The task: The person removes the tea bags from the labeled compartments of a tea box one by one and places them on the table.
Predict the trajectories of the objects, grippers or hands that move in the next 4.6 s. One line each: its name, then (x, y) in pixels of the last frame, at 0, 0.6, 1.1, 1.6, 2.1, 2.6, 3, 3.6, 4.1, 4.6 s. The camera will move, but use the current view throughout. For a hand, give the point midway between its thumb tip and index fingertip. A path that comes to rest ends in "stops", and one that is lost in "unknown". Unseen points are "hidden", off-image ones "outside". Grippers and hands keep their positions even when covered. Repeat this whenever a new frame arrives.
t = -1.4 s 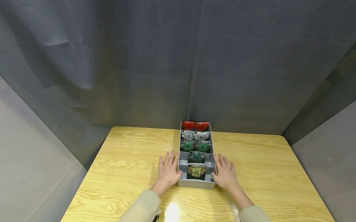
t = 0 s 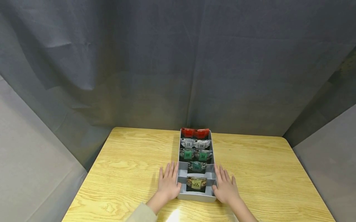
gray compartment tea box: (196, 164) (197, 166) (196, 169) stops
yellow-label tea bag: (196, 184) (196, 184) (196, 184) (196, 184) (196, 184) (196, 184) (196, 184) (193, 191) (193, 192) (197, 186)
left hand: (184, 170) (183, 173) (183, 176) (182, 179) stops

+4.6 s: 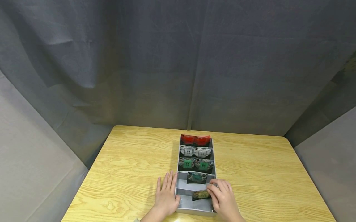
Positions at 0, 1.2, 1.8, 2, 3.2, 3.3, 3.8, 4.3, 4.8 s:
yellow-label tea bag: (203, 195) (235, 167) (230, 169) (230, 169) (230, 172) stops
right hand: (212, 187) (244, 160) (237, 159) (236, 159) (235, 163) (235, 163) (236, 161) (233, 155) (216, 163)

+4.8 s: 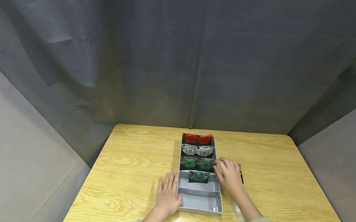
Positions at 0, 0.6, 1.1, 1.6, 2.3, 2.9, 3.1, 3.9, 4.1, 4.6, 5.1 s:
teal-label tea bag: (199, 177) (199, 177) (199, 179) (200, 179) (213, 166) (248, 163) (255, 167) (259, 177) (257, 176) (253, 174) (252, 174)
right hand: (218, 162) (206, 171) (204, 175) (206, 175) (224, 161) (257, 157) (264, 160) (264, 165) (262, 164) (259, 163) (257, 164)

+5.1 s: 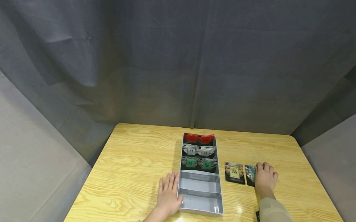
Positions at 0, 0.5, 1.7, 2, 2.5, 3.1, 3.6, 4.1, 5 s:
green-label tea bag: (207, 165) (207, 165) (207, 165) (207, 165) (204, 166) (204, 168) (210, 158) (228, 156) (242, 185)
right hand: (259, 165) (259, 164) (219, 156) (211, 159) (209, 161) (207, 163) (215, 153) (233, 150) (245, 175)

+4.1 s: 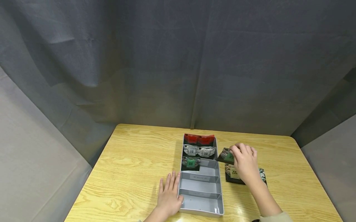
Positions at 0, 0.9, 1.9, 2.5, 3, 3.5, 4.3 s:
green-label tea bag: (228, 157) (242, 185) (235, 195) (234, 196) (233, 196) (237, 194) (237, 194)
right hand: (234, 150) (245, 175) (234, 183) (235, 183) (236, 180) (227, 163) (199, 158)

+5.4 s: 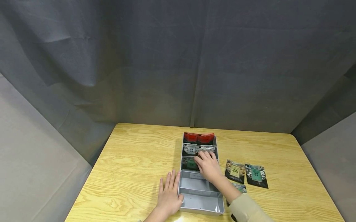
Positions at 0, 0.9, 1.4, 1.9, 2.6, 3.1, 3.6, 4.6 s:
green-label tea bag: (191, 164) (225, 161) (251, 172) (264, 190) (262, 199) stops
right hand: (200, 160) (235, 156) (260, 166) (271, 181) (267, 188) (266, 187) (266, 187) (267, 179)

